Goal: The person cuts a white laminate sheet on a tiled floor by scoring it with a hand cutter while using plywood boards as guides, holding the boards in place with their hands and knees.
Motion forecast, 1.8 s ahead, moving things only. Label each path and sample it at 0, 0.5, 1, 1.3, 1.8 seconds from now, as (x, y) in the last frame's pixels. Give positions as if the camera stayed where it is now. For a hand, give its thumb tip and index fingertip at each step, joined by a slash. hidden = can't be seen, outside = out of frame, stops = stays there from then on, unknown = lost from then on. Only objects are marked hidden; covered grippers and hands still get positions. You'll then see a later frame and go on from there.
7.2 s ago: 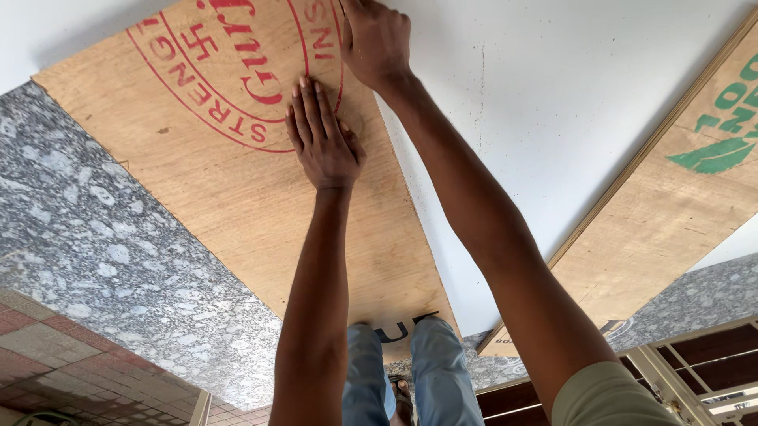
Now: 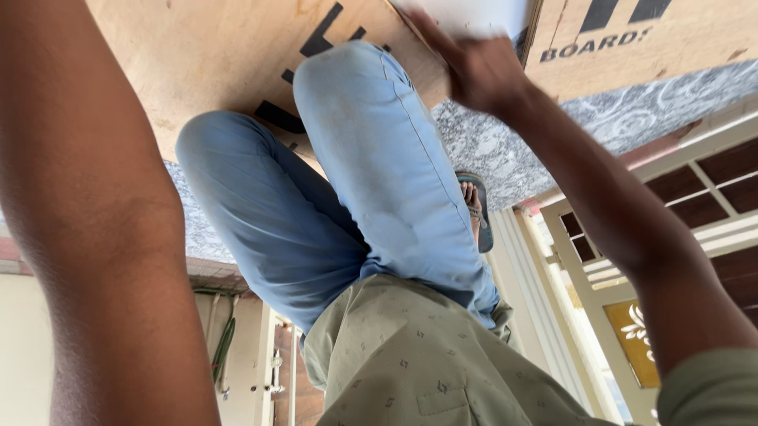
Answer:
right hand: (445, 54)/(425, 26) (505, 56)/(485, 18) outside outside outside

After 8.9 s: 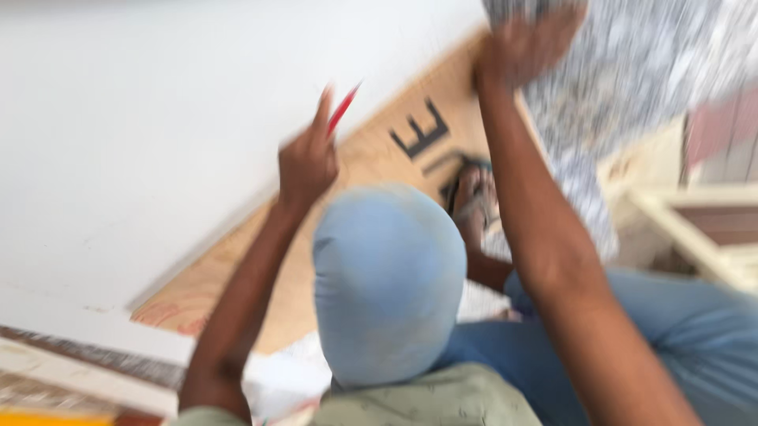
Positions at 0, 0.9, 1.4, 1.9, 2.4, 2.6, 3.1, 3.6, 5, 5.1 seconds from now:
red hand cutter: (340, 112) (209, 282) (210, 277) (223, 269) (226, 271) (226, 273) (225, 277) (220, 276) (229, 327) (235, 324)
left hand: (327, 136)/(328, 97) (215, 286)/(203, 284) (218, 282)/(205, 280) (232, 273)/(216, 277) (233, 275)/(220, 279) (233, 274)/(220, 280) (232, 275)/(216, 283) (230, 277)/(223, 277) (228, 333)/(219, 337) (234, 330)/(231, 330)

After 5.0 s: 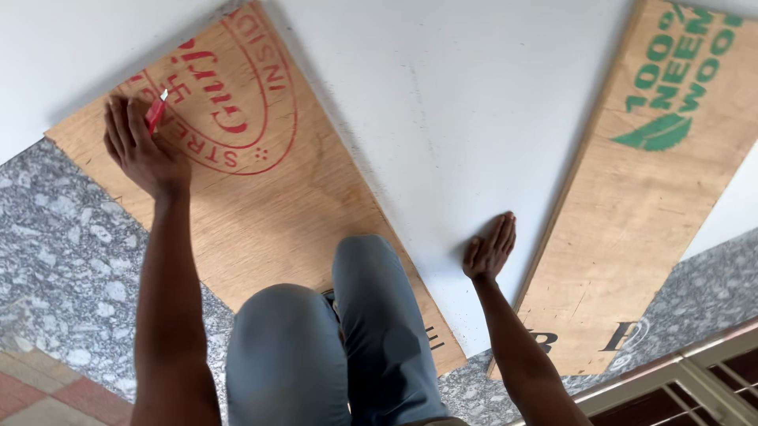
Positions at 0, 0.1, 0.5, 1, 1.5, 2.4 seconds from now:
red hand cutter: (155, 111) (154, 116) (185, 134) (198, 151) (207, 85) (245, 63)
left hand: (146, 110)/(123, 82) (147, 118)/(124, 94) (170, 140)/(151, 118) (181, 158)/(166, 136) (192, 108)/(186, 72) (245, 93)/(261, 38)
right hand: (478, 231)/(504, 209) (477, 232)/(505, 209) (452, 172)/(482, 163) (330, 53)/(371, 39) (316, 61)/(355, 43) (315, 69)/(348, 46)

